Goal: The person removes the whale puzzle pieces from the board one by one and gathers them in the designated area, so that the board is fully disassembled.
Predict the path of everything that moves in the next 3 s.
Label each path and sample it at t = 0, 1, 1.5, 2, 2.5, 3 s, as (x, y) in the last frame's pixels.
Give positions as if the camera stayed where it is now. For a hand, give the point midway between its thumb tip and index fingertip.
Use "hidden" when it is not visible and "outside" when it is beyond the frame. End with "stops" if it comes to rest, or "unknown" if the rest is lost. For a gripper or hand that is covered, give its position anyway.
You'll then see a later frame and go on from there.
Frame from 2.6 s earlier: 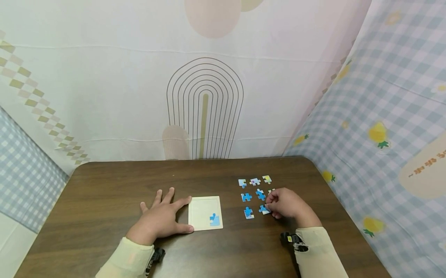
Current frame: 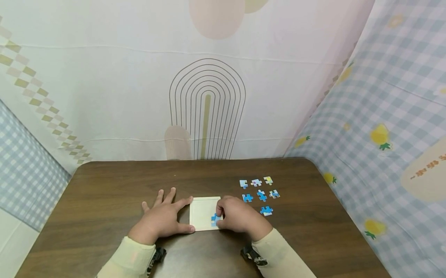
blue corner jigsaw puzzle piece: (216, 220) (217, 219) (225, 207) (245, 200) (274, 198) (279, 207)
right hand: (221, 220) (219, 217) (225, 204) (247, 199) (277, 196) (282, 202)

